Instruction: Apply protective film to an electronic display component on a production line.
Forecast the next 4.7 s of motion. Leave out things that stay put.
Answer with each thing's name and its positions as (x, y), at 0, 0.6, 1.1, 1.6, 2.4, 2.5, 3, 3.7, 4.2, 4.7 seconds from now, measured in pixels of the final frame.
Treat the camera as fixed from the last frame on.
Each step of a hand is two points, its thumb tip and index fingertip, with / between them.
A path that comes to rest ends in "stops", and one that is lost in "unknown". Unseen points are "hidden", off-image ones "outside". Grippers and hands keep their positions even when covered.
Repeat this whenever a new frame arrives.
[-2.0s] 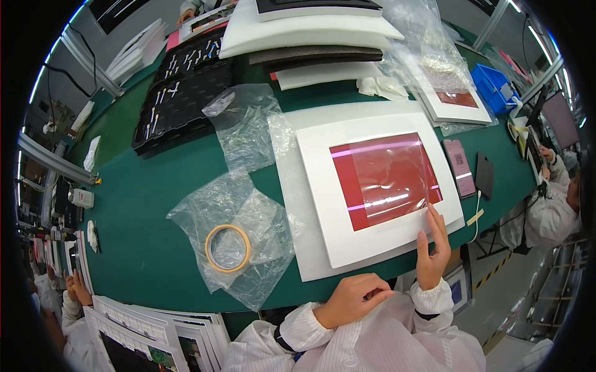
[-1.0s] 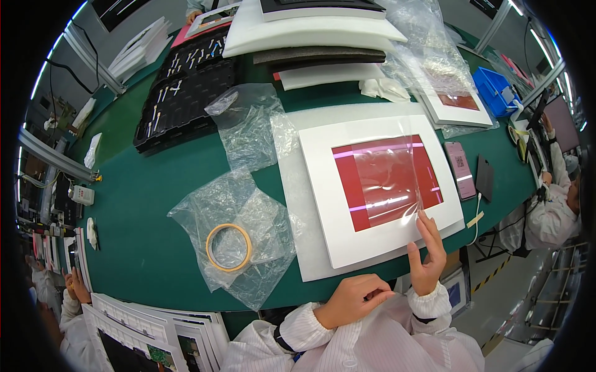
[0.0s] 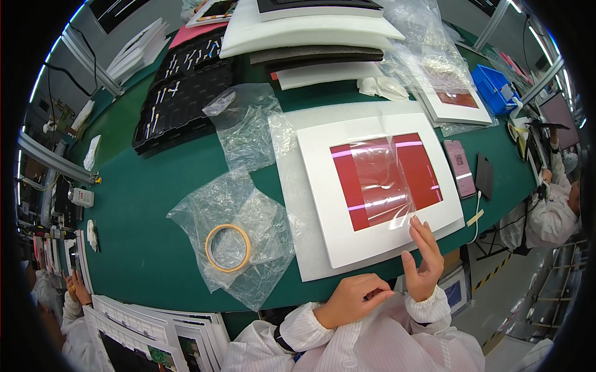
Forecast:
clear protective film sheet: hidden (377, 177) (371, 182) (362, 187) (348, 193) (345, 194) (336, 202) (326, 214) (341, 204) (342, 186)

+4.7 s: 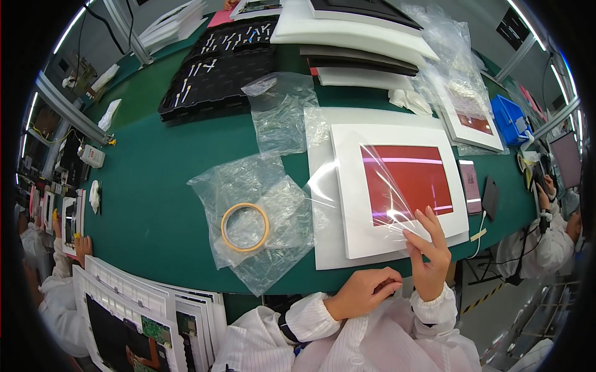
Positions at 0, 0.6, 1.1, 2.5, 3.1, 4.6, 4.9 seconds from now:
clear protective film sheet: (366, 182) (397, 166) (426, 198) (497, 285) (496, 271) (502, 294) (557, 197)
left hand: (397, 286)/(399, 281) (398, 284)/(400, 276) (396, 285)/(398, 276) (347, 242)/(344, 237) (331, 247)/(325, 243) (406, 267)/(403, 255) (496, 184)/(480, 164)
right hand: (409, 242)/(404, 233) (440, 217)/(439, 207) (487, 249)/(489, 240) (515, 285)/(522, 279) (515, 272)/(517, 270) (512, 295)/(513, 292) (558, 208)/(564, 201)

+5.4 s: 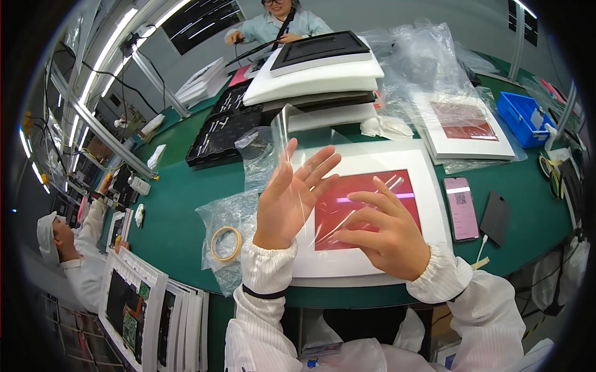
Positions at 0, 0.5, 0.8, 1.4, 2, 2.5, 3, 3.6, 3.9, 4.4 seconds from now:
clear protective film sheet: (333, 184) (369, 182) (356, 175) (361, 167) (365, 166) (362, 164) (362, 197) (394, 199) (385, 194) (365, 182)
left hand: (281, 159)/(300, 139) (303, 188)/(299, 181) (288, 186)/(281, 181) (299, 189)/(299, 177) (292, 202)/(309, 189) (300, 186)/(282, 163) (300, 185)/(293, 176) (355, 233)/(361, 193) (342, 208)/(336, 186) (302, 187)/(300, 179)
right hand: (357, 236)/(347, 242) (421, 176)/(409, 167) (427, 181)/(411, 170) (421, 172)/(417, 150) (443, 167)/(446, 161) (432, 171)/(442, 152) (431, 173)/(432, 169) (453, 160)/(456, 150) (453, 160)/(452, 150) (437, 171)/(434, 169)

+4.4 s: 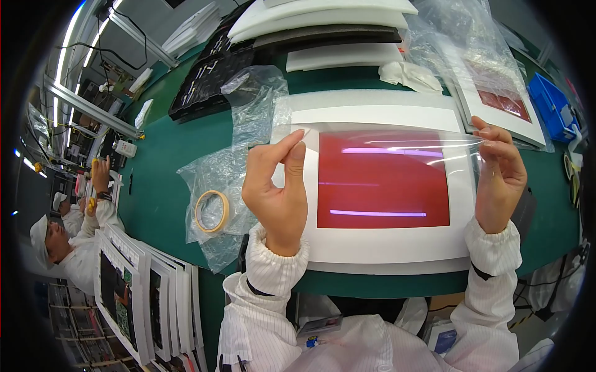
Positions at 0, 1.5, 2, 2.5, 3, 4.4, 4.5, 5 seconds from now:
clear protective film sheet: (391, 149) (390, 132) (390, 133) (389, 132) (389, 133) (384, 133) (382, 126) (380, 137)
left hand: (301, 148)/(298, 136) (304, 142)/(305, 134) (304, 144)/(305, 135) (304, 144)/(305, 135) (304, 144)/(305, 135) (296, 142)/(296, 133) (301, 142)/(300, 133) (312, 143)/(310, 133)
right hand: (483, 150)/(482, 147) (475, 144)/(472, 134) unknown

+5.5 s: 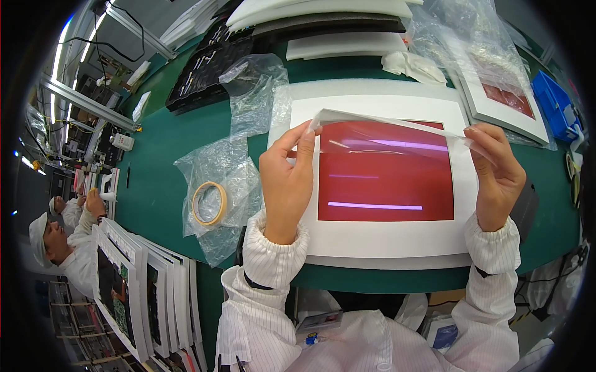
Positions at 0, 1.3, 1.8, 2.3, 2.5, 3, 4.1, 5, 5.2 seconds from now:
clear protective film sheet: (387, 133) (379, 129) (380, 124) (380, 104) (379, 123) (375, 109) (383, 112) (390, 128) (391, 127)
left hand: (311, 130)/(313, 122) (304, 126)/(301, 106) (312, 131)/(313, 122) (315, 135)/(309, 116) (319, 127)/(317, 121) (341, 134)/(326, 106) (313, 118)/(318, 107) (321, 127)/(319, 107) (326, 129)/(323, 105)
right hand: (470, 149)/(470, 132) (472, 151)/(471, 137) (462, 142)/(462, 129) (475, 144)/(473, 128) (460, 140)/(456, 134) (465, 135)/(469, 111) (475, 130)/(457, 111) (467, 133)/(467, 110) (462, 131)/(462, 108)

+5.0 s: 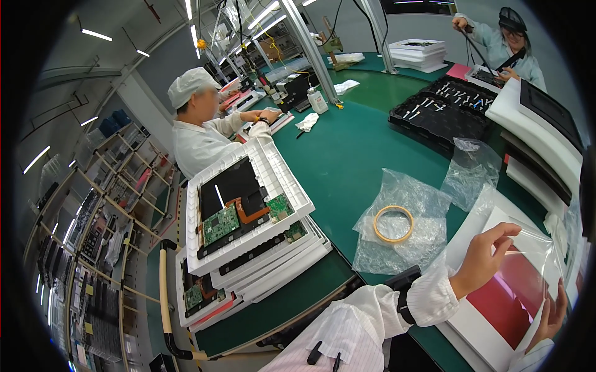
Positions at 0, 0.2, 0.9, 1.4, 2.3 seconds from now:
left hand: (509, 241)/(516, 228) (509, 245)/(518, 229) (503, 242)/(507, 219) (501, 247)/(512, 223) (502, 248)/(514, 229)

